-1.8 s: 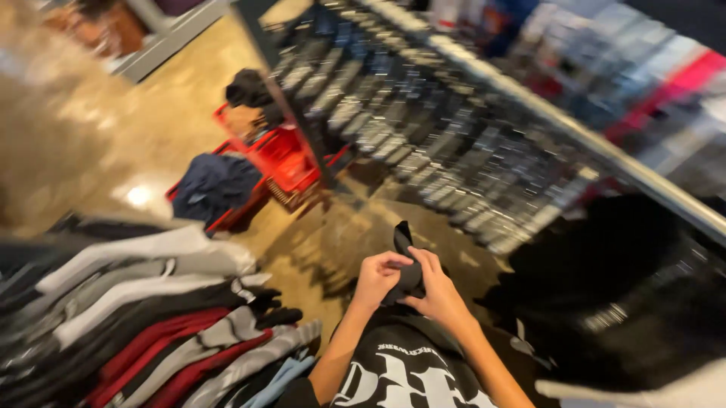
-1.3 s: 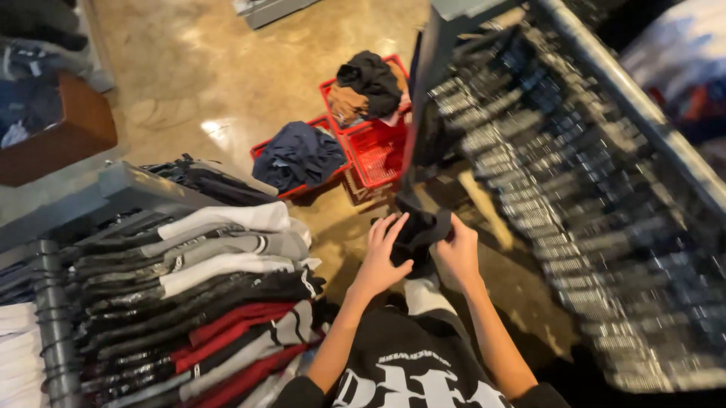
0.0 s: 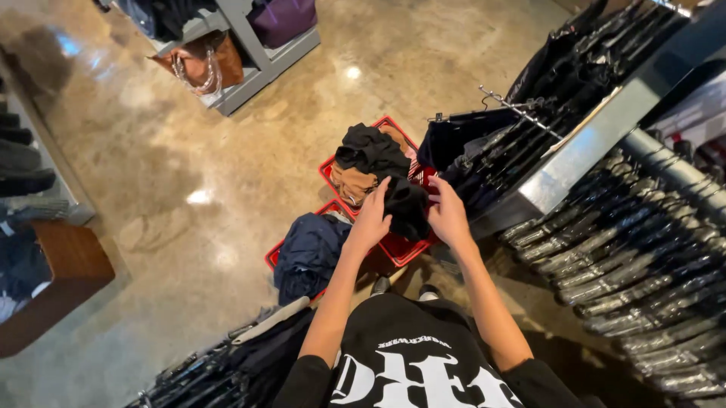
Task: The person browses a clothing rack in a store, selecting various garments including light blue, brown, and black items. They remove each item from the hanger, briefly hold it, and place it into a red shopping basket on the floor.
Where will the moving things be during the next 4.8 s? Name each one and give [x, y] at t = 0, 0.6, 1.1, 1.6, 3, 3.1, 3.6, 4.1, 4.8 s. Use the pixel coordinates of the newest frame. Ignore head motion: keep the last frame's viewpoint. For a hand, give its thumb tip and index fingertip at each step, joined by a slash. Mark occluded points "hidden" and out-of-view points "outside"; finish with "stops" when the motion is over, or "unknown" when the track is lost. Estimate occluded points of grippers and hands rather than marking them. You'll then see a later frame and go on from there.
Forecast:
black garment: [406, 210] [403, 229] stops
left hand: [390, 217]/[386, 178] [415, 269]/[424, 252] outside outside outside outside outside outside outside
right hand: [436, 205]/[432, 177] [469, 292]/[465, 274] outside/[572, 397] outside outside outside outside outside outside

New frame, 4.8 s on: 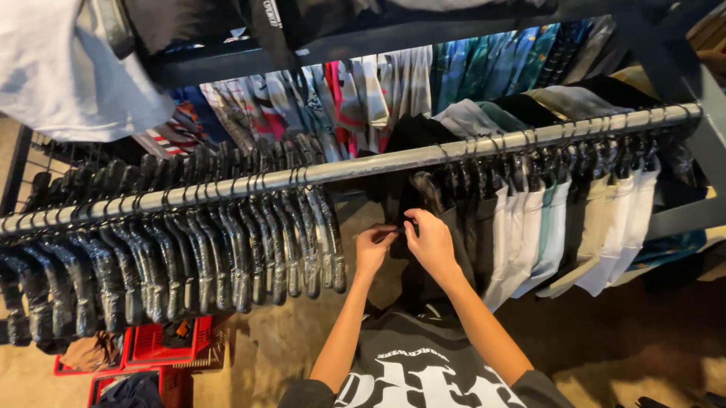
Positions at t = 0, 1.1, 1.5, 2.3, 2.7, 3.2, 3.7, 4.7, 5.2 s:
black garment: [403, 221] [394, 233] [394, 235] [399, 232] [400, 237] [401, 238] [402, 241] [399, 242] [416, 292]
black plastic-wrapped hanger: [423, 190] [423, 190] [423, 190] [423, 190] [423, 190] [423, 190] [423, 190] [418, 219] [431, 261]
left hand: [395, 233]/[394, 227] [383, 227]/[384, 220] [382, 232]/[384, 228] [391, 233]/[389, 226] [390, 228]/[390, 210] [394, 227]/[394, 217] [407, 259]/[412, 236] [412, 276]/[411, 260] [424, 340]/[438, 317]
right hand: [406, 222]/[409, 213] [394, 223]/[397, 220] [397, 225]/[399, 222] [400, 218]/[403, 221] [402, 221]/[403, 219] [406, 221]/[406, 219] [410, 216]/[407, 213] [415, 267]/[415, 256] [441, 290]/[441, 289]

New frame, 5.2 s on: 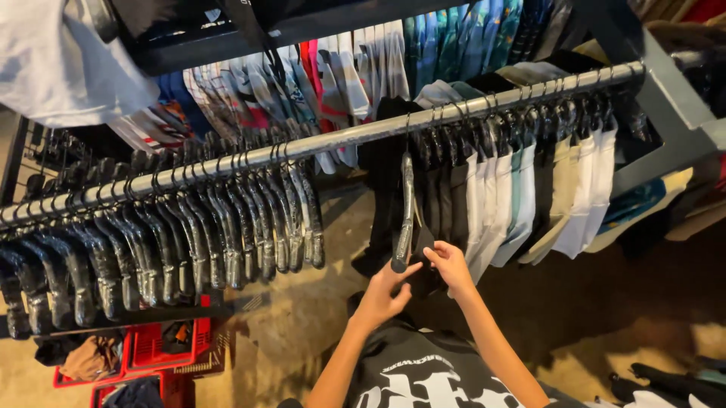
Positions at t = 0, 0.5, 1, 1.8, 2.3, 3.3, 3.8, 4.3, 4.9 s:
black garment: [399, 249] [411, 280] [375, 305] [169, 393] outside outside [167, 326] stops
black plastic-wrapped hanger: [407, 210] [403, 192] stops
left hand: [407, 286]/[417, 261] [392, 268]/[398, 248] [348, 287]/[346, 278] outside/[117, 405] outside outside outside outside outside/[213, 405]
right hand: [425, 250]/[425, 250] [417, 261]/[419, 264] [401, 314]/[401, 302] [182, 369]/[173, 368] outside outside outside [25, 401]/[30, 387] outside/[227, 398]

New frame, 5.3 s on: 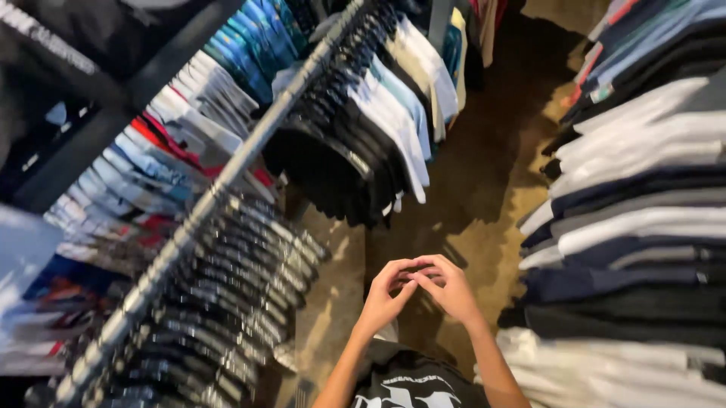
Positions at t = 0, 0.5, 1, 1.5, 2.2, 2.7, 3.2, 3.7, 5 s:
black garment: [312, 176] [312, 176] [312, 176] [312, 176] [312, 176] [331, 168] [331, 166] stops
black plastic-wrapped hanger: [346, 153] [346, 153] [330, 142] [297, 173] [296, 155] stops
left hand: [415, 283]/[416, 263] [369, 173]/[364, 158] [324, 147]/[306, 131] [307, 179]/[286, 171] [327, 158]/[316, 150] [323, 141]/[310, 143] [318, 156]/[315, 153] [316, 152]/[313, 149] [324, 154]/[318, 138]
right hand: [417, 276]/[416, 261] [368, 169]/[365, 157] [332, 132]/[318, 109] [299, 176]/[277, 156] [324, 161]/[313, 154] [339, 132]/[331, 124] [317, 142]/[318, 137] [313, 146]/[319, 143] [327, 150]/[322, 145]

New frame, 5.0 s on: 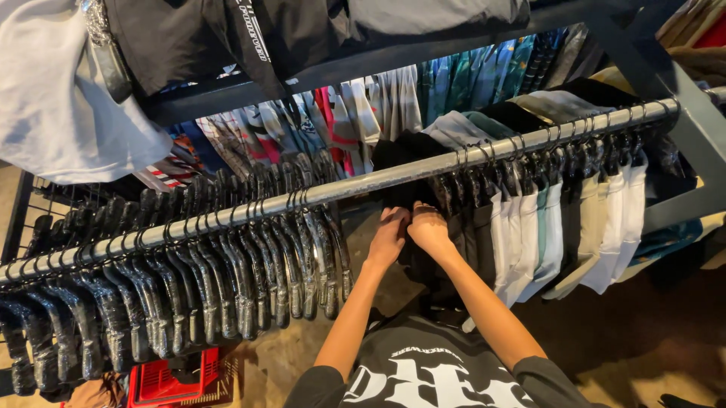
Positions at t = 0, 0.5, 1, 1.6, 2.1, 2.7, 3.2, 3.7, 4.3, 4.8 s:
black garment: [413, 227] [414, 233] [416, 236] [418, 237] [426, 231] [425, 235] [416, 256] [430, 281] [427, 304] [417, 319]
black plastic-wrapped hanger: [442, 193] [442, 193] [442, 193] [442, 193] [452, 211] [443, 223] [436, 238] [467, 245] [458, 200] [458, 200]
left hand: [400, 236]/[408, 220] [404, 231]/[407, 223] [401, 231]/[412, 219] [407, 226]/[412, 217] [459, 265]/[445, 220] [441, 268]/[431, 251] [432, 319]/[427, 295] [425, 316]/[409, 277] [412, 295]/[421, 257] [393, 304]/[400, 292]
right hand: [416, 222]/[417, 213] [419, 217]/[417, 216] [419, 213]/[418, 212] [424, 206]/[421, 207] [461, 226]/[468, 214] [437, 260]/[443, 250] [439, 276]/[437, 272] [458, 265]/[460, 265] [439, 287]/[439, 290] [431, 343]/[442, 334]

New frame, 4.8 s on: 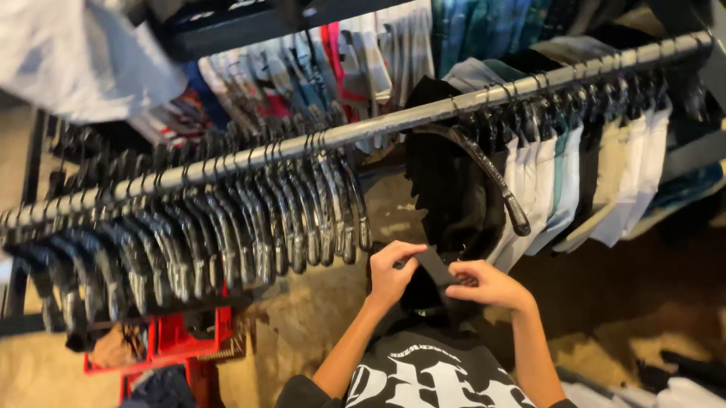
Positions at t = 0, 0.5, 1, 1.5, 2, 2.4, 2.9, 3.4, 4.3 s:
black garment: [429, 280] [417, 347] [289, 405] outside outside [188, 330] stops
left hand: [414, 257]/[421, 245] [417, 347]/[426, 337] outside/[263, 394] outside outside outside outside outside [434, 384]/[446, 363]
right hand: [450, 295]/[460, 287] [418, 333]/[410, 319] [281, 394]/[265, 390] outside outside outside/[2, 400] outside outside [441, 369]/[442, 366]

